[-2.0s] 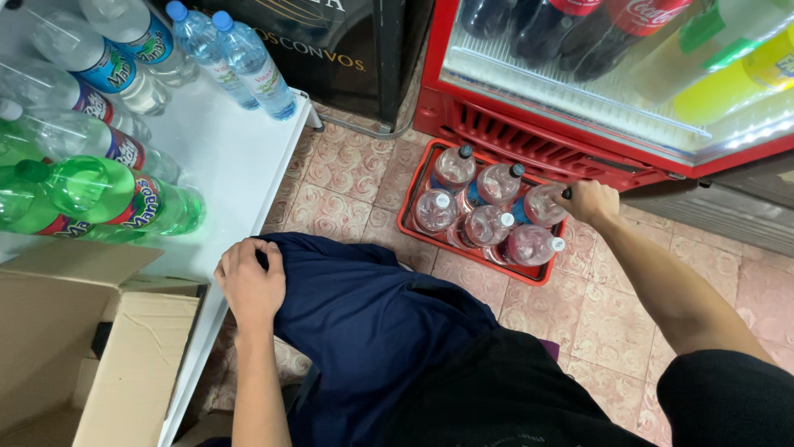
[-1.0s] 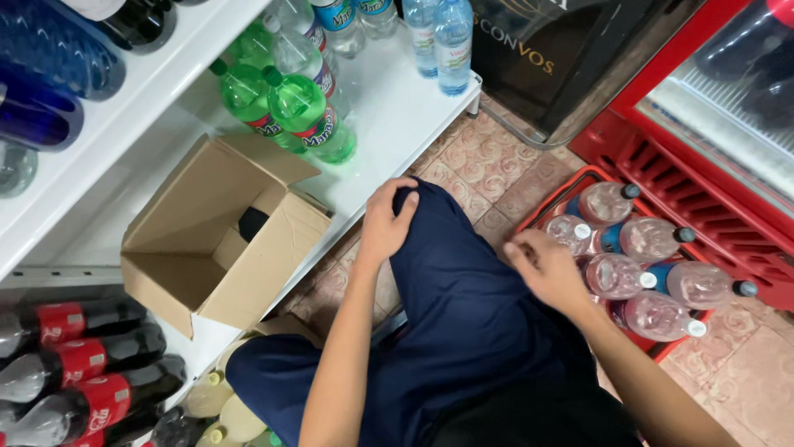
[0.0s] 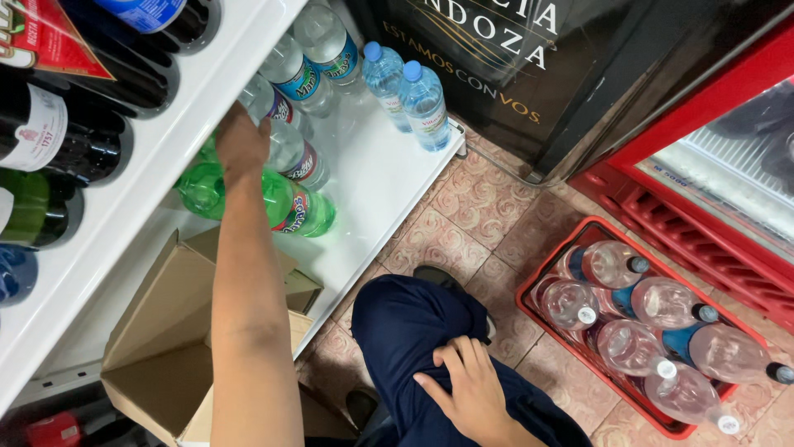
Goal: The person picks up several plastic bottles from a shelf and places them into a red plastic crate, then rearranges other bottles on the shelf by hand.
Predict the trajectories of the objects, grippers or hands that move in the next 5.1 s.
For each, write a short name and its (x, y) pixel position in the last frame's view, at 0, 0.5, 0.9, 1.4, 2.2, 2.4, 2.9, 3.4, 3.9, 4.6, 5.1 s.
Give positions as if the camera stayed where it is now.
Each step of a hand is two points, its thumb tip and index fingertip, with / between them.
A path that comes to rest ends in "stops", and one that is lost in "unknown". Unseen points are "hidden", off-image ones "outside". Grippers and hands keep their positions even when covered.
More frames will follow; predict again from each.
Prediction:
clear bottle with purple label and white cap: (290, 151) (334, 160) (443, 230) (530, 375) (541, 361) (541, 359) (551, 366) (551, 356) stops
red plastic crate: (639, 328) (639, 328) (639, 328) (639, 328) (639, 328) (639, 328) (639, 328) (639, 328) (633, 321) (638, 311) (638, 309)
left hand: (267, 121)/(231, 104) (317, 142)/(301, 135) (429, 233)/(423, 223) (543, 400)/(526, 352) (466, 369)/(465, 359) (461, 372)/(459, 365) (464, 366)/(461, 362) (466, 353)/(458, 348) (474, 350)/(467, 345) stops
right hand: (420, 382)/(439, 370) (418, 378)/(438, 369) (454, 362)/(469, 353) (530, 383)/(540, 357) (545, 394)/(561, 376) (547, 394)/(565, 376) (560, 400)/(582, 387) (621, 379)/(602, 393) (621, 375)/(612, 373) (600, 337)/(591, 336) (593, 326)/(584, 324)

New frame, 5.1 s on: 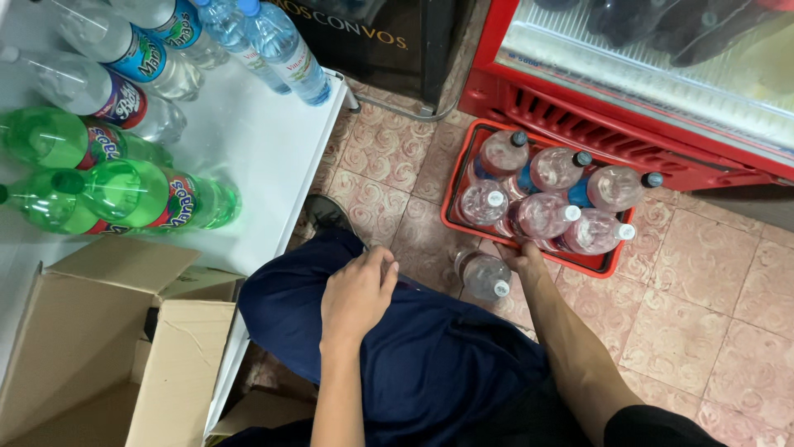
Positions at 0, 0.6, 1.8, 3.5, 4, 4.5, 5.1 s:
clear bottle with blue label and black cap: (131, 52) (131, 52) (131, 52) (134, 57) (137, 62) (146, 76) (251, 156)
left hand: (395, 272)/(389, 269) (396, 273)/(391, 270) (399, 278)/(392, 277) (78, 33)/(40, 30) (86, 34)/(54, 29) (125, 63)/(97, 54) (220, 131)/(195, 123)
right hand: (512, 234)/(506, 236) (519, 237)/(510, 244) (491, 269)/(494, 250) unknown

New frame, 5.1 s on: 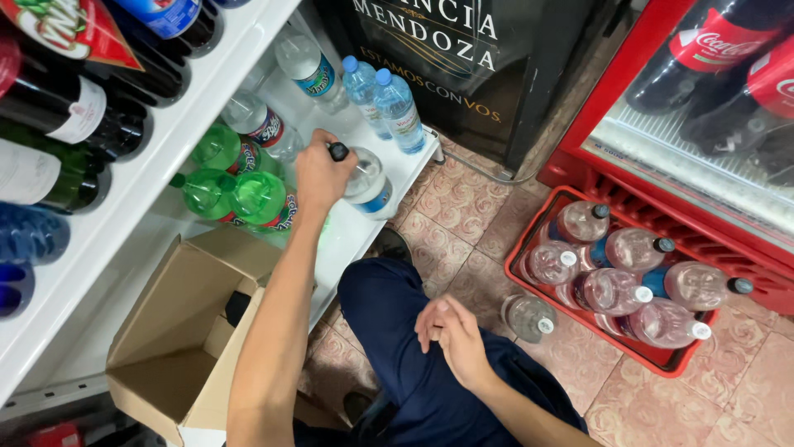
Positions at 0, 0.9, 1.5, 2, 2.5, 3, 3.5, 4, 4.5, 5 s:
clear bottle with blue label and black cap: (363, 181) (531, 298) (621, 270) (619, 258) (618, 259) (613, 263) (616, 255) (618, 264) stops
clear bottle with blue label and black cap: (309, 67) (309, 67) (309, 67) (309, 67) (309, 67) (309, 67) (309, 67) (309, 67) (309, 67) (332, 76)
left hand: (348, 158)/(332, 149) (537, 428)/(519, 420) (606, 360)/(584, 329) (604, 344)/(597, 321) (598, 343)/(595, 334) (607, 343)/(580, 338) (592, 323)/(577, 313) (421, 232)/(427, 230) (417, 228)/(415, 227) (390, 202)/(379, 194)
right hand: (435, 313)/(424, 338) (574, 265)/(522, 261) (655, 255)/(624, 261) (638, 268)/(601, 270) (632, 273)/(594, 272) (631, 280)/(599, 283) (618, 286)/(600, 302) (539, 259)/(554, 260) (331, 128)/(339, 125) (270, 61)/(270, 38)

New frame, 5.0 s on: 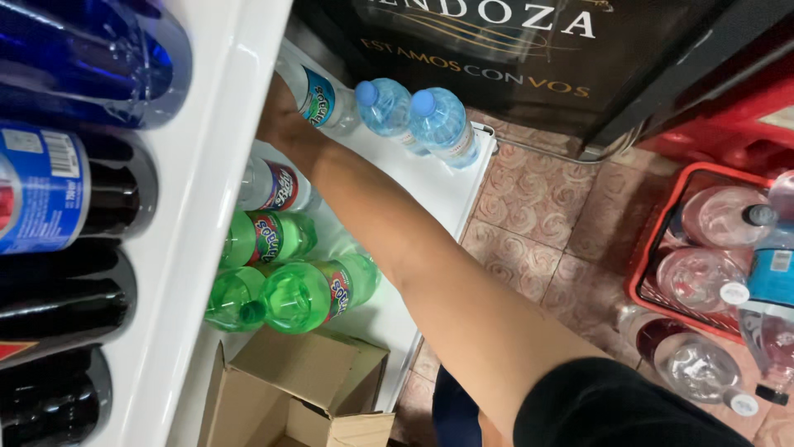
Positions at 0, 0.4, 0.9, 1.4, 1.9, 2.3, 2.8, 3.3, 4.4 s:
clear bottle with blue label and black cap: (774, 283) (774, 283) (774, 283) (774, 283) (774, 283) (774, 283) (774, 283) outside (777, 271)
clear bottle with blue label and black cap: (313, 97) (323, 104) (375, 207) (551, 348) outside outside outside outside outside
left hand: (443, 288)/(423, 274) (461, 299)/(443, 283) (455, 317)/(444, 304) (596, 398)/(490, 349) outside/(608, 420) outside outside outside/(713, 291) (760, 386)/(755, 392)
right hand: (225, 117)/(214, 85) (266, 134)/(253, 110) (367, 192)/(338, 173) (506, 346)/(511, 311) unknown

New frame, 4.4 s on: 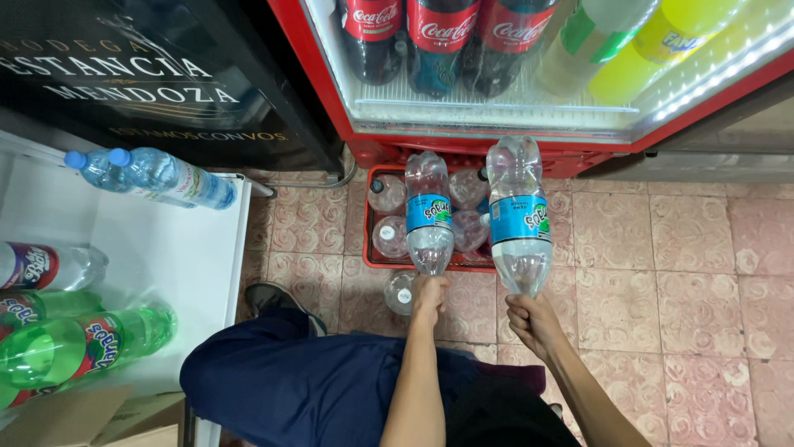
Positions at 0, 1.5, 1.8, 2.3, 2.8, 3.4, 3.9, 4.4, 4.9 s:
clear bottle with blue label and black cap: (519, 217) (489, 215) stops
left hand: (452, 287)/(450, 291) (434, 278)/(416, 275) (432, 283)/(411, 280) (411, 300)/(408, 287) (408, 297)/(407, 283) (391, 281)/(382, 268) (221, 326)/(222, 317) (174, 345)/(188, 344) (139, 355)/(166, 354)
right hand: (508, 302)/(524, 305) (476, 287)/(488, 284) (487, 290)/(515, 272) (416, 315)/(426, 288) (392, 305)/(402, 296) (401, 327)/(409, 331) (310, 297)/(317, 300) (113, 316)/(128, 314) outside/(33, 283)

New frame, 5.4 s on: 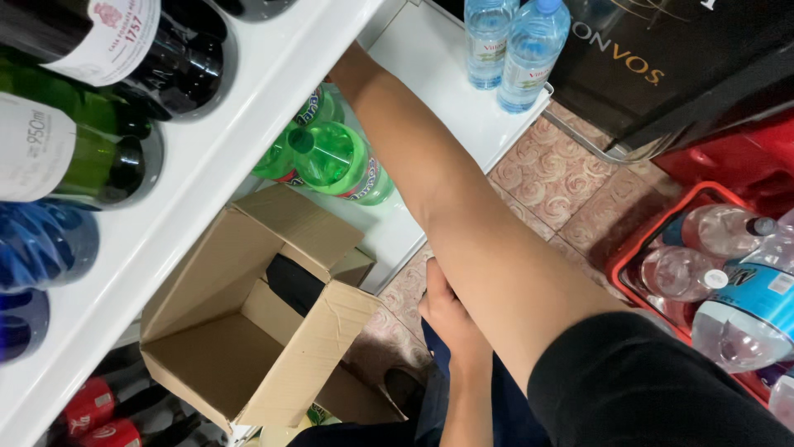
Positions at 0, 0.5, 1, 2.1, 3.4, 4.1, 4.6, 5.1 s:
clear bottle with purple label and white cap: (356, 86) (377, 99) (727, 388) outside (701, 401) (706, 405) (704, 399) (701, 406)
left hand: (470, 284)/(459, 297) (484, 274)/(491, 275) (494, 298)/(492, 298) (479, 309)/(472, 303) (494, 310)/(486, 313) (495, 307)/(487, 313) (506, 305)/(497, 309) (505, 308)/(495, 300)
right hand: (315, 13)/(316, 4) (361, 63)/(362, 59) (753, 328)/outside outside (707, 421)/(739, 416) (720, 421)/(751, 421) (711, 414)/(747, 412) (718, 409)/(760, 405)

